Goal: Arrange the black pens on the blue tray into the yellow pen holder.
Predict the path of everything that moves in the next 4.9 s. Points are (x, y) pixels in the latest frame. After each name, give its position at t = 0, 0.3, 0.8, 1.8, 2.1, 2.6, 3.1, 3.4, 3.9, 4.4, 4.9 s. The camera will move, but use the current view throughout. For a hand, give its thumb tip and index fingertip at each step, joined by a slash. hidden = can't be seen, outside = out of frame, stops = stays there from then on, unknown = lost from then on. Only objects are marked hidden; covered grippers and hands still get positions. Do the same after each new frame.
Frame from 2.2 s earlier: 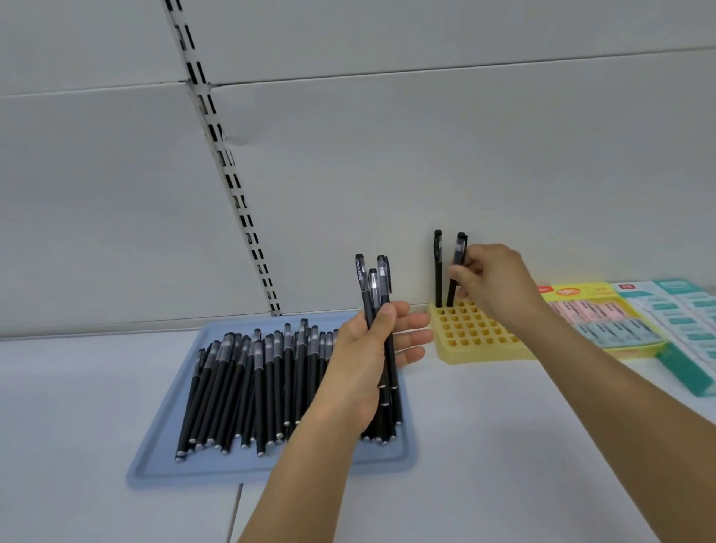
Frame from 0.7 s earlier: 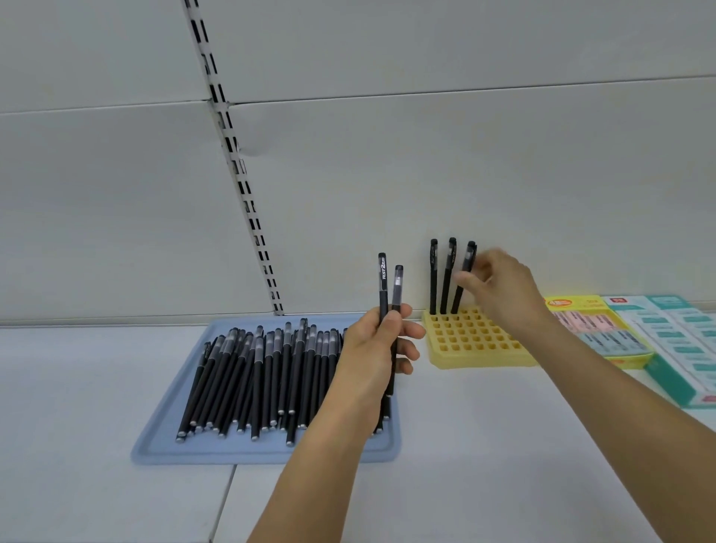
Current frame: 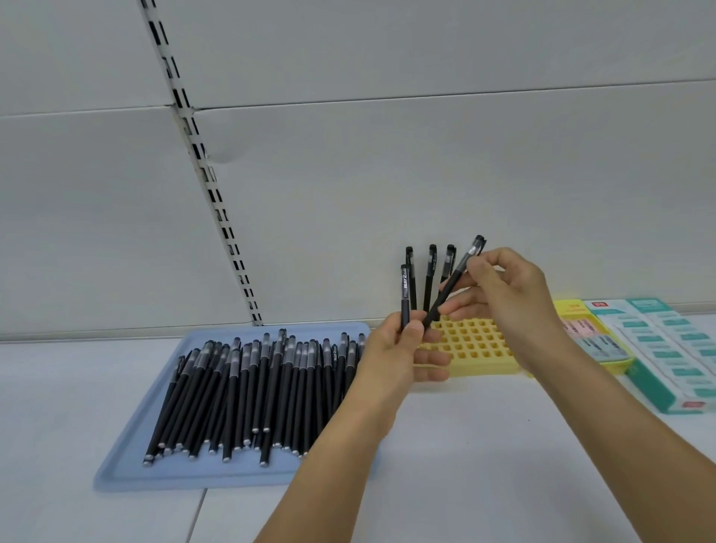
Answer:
black pen: (453, 282) (480, 272) (458, 285) stops
black pen: (405, 316) (405, 317) (393, 337) (472, 283) (463, 287) stops
bunch of black pens: hidden hidden hidden hidden hidden (266, 388) (257, 343) (272, 347) (360, 336) (375, 333) (405, 337)
black pen: hidden hidden hidden hidden hidden hidden (338, 356) (351, 348) (523, 267) (479, 278) (485, 281)
left hand: (416, 320)/(433, 320) (413, 326)/(433, 329) (406, 330)/(423, 329) (434, 356)/(439, 340) (404, 358)/(397, 329) (310, 379)/(265, 357) (262, 332)/(260, 344) (284, 334)/(293, 342) (369, 319)/(382, 326) (385, 318)/(395, 322) (420, 319)/(429, 317)
right hand: (471, 258)/(466, 269) (479, 256)/(473, 260) (451, 280)/(450, 286) (469, 274)/(471, 283) (462, 288)/(478, 278) (310, 385)/(351, 389) (343, 371)/(356, 389) (354, 369)/(362, 381) (498, 288)/(497, 292) (472, 298)/(483, 309) (432, 294)/(439, 315)

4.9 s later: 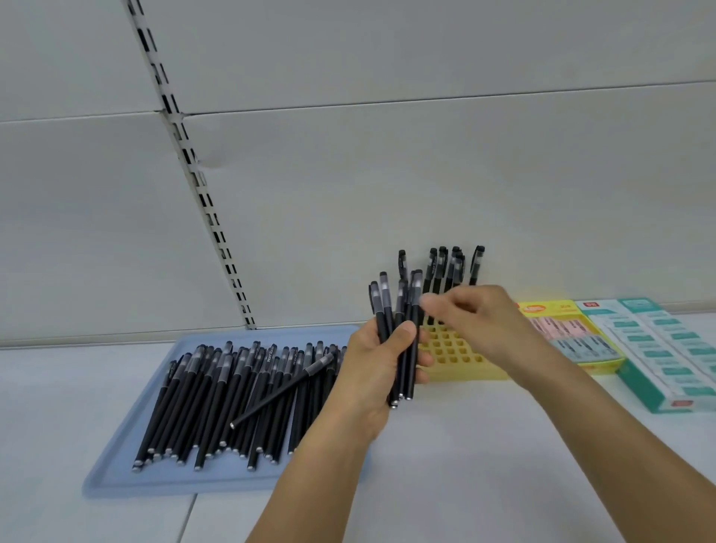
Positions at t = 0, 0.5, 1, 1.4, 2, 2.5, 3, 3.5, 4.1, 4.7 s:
bunch of black pens: (396, 339) (398, 345) (400, 346) (419, 355) (394, 359) (389, 359) (354, 340) (340, 363) (345, 363) hidden
black pen: hidden (510, 271) (486, 287) (484, 285) (484, 285) hidden hidden hidden hidden hidden
black pen: hidden hidden hidden (450, 327) (507, 280) (500, 282) stops
black pen: hidden hidden hidden hidden hidden hidden (431, 284) (423, 292) (407, 296) (407, 296)
left hand: (411, 321)/(420, 320) (412, 326)/(424, 327) (414, 328)/(428, 330) (437, 333)/(454, 329) (410, 335)/(424, 330) (404, 333)/(419, 331) (370, 323)/(387, 326) (352, 336)/(374, 336) (358, 338)/(380, 338) (386, 345)/(402, 338)
right hand: (422, 296)/(430, 317) (510, 261)/(508, 269) (477, 285)/(484, 290) (450, 285)/(452, 309) (512, 258)/(511, 271) (451, 273)/(450, 286) (450, 235)/(456, 258) (426, 262)/(434, 275) (411, 268)/(431, 258) (455, 252)/(455, 263)

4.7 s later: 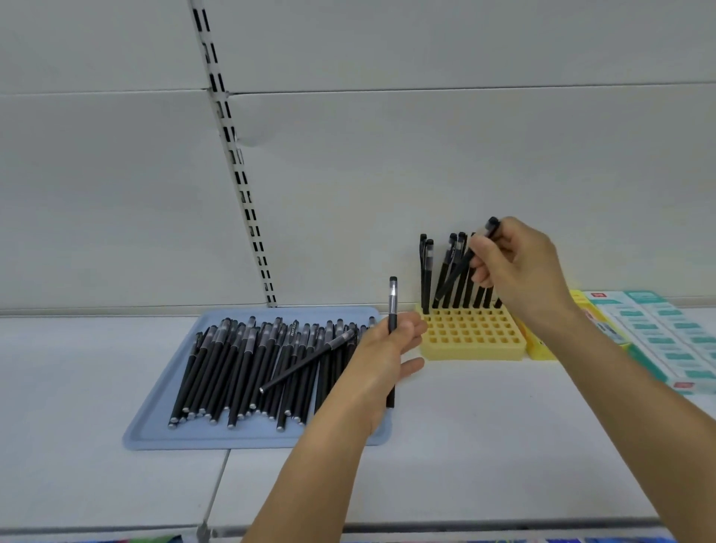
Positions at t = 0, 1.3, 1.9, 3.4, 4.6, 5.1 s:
black pen: (464, 261) (439, 275) stops
black pen: (392, 341) (475, 270) (451, 280) stops
bunch of black pens: hidden hidden hidden (365, 318) (396, 327) (404, 328)
left hand: (409, 320)/(423, 315) (452, 361)/(441, 329) (409, 345)/(391, 314) (372, 301)/(387, 296) (407, 304)/(422, 301) (416, 304)/(433, 301)
right hand: (478, 234)/(477, 245) (475, 244)/(484, 263) (447, 265)/(470, 260) (470, 280)/(474, 291) (491, 250)/(493, 259) (491, 250)/(499, 265)

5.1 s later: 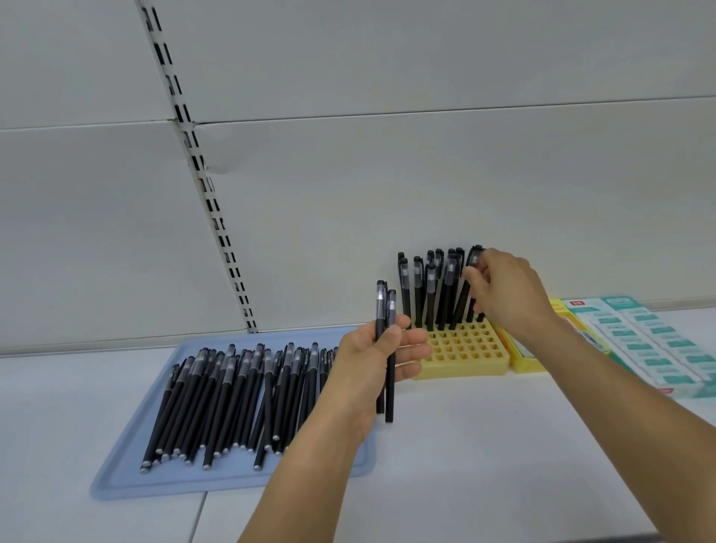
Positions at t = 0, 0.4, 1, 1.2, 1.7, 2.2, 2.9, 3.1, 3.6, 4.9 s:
black pen: hidden hidden (391, 347) (387, 347) (444, 324) (498, 286) (477, 292) (477, 292) (477, 292) hidden
bunch of black pens: hidden hidden hidden hidden hidden hidden hidden hidden (275, 389) (373, 312)
black pen: hidden hidden hidden hidden hidden hidden hidden hidden (335, 387) (500, 286)
left hand: (395, 325)/(412, 321) (409, 323)/(426, 320) (402, 327)/(420, 323) (396, 328)/(415, 324) (454, 330)/(473, 336) (442, 367)/(436, 346) (439, 377)/(430, 341) (338, 359)/(311, 331) (317, 391)/(277, 381) (376, 302)/(388, 303)
right hand: (468, 265)/(477, 280) (446, 276)/(448, 291) (494, 261)/(492, 269) (488, 261)/(485, 268) (436, 300)/(441, 311) (502, 260)/(500, 268) (471, 270)/(500, 267) (404, 313)/(416, 320) (330, 384)/(350, 379) (491, 297)/(498, 305)

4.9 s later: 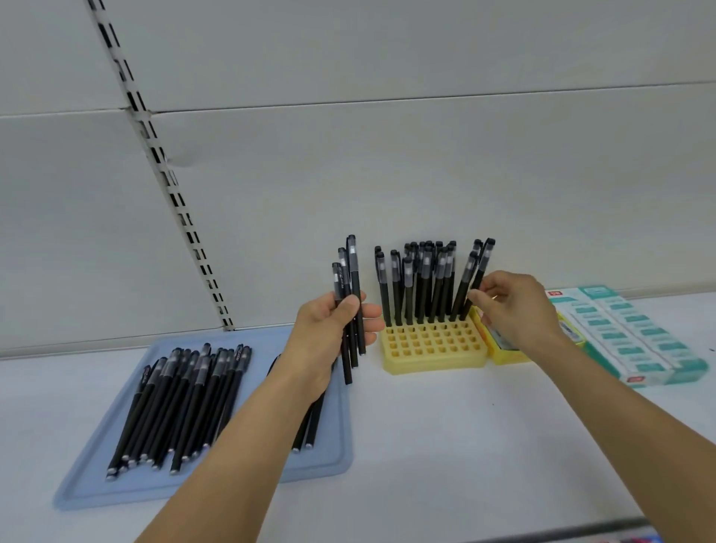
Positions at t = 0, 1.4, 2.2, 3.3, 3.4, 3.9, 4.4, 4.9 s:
bunch of black pens: (349, 308) (340, 324) hidden hidden hidden hidden hidden hidden
black pen: hidden hidden (335, 339) (428, 291) (426, 290) hidden hidden hidden
bunch of black pens: hidden hidden hidden hidden hidden hidden (272, 370) (266, 324)
black pen: hidden hidden hidden hidden hidden hidden (315, 394) (405, 317)
left hand: (351, 298)/(365, 298) (348, 310)/(363, 309) (345, 313)/(362, 310) (398, 369)/(398, 342) (398, 369)/(399, 343) (336, 364)/(316, 337) (273, 379)/(260, 387) (272, 323)/(283, 328)
right hand: (469, 289)/(476, 297) (390, 303)/(398, 302) (415, 280)/(424, 291) (430, 269)/(427, 275) (427, 267)/(426, 277) (395, 301)/(408, 306) (309, 391)/(326, 383) (396, 321)/(405, 343)

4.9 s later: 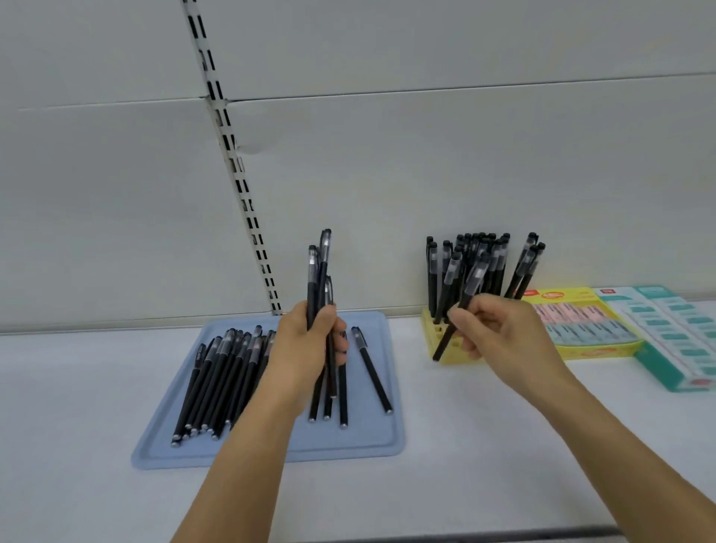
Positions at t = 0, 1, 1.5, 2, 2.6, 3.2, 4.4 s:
bunch of black pens: (321, 308) (398, 318) (403, 312) (407, 312) (427, 330) (426, 332) hidden
black pen: hidden hidden (519, 272) (495, 285) (493, 285) (493, 285) hidden
black pen: hidden hidden hidden hidden (540, 258) (506, 286) (499, 289)
left hand: (328, 307)/(337, 313) (410, 308)/(429, 310) (415, 317)/(435, 317) (418, 316)/(437, 317) (445, 325)/(463, 326) (442, 324)/(460, 325) (452, 326)/(468, 322)
right hand: (451, 310)/(461, 332) (445, 286)/(449, 303) (527, 246)/(523, 250) (493, 266)/(498, 280) (551, 230)/(548, 239) (500, 274)/(510, 289) (520, 272)/(525, 281)

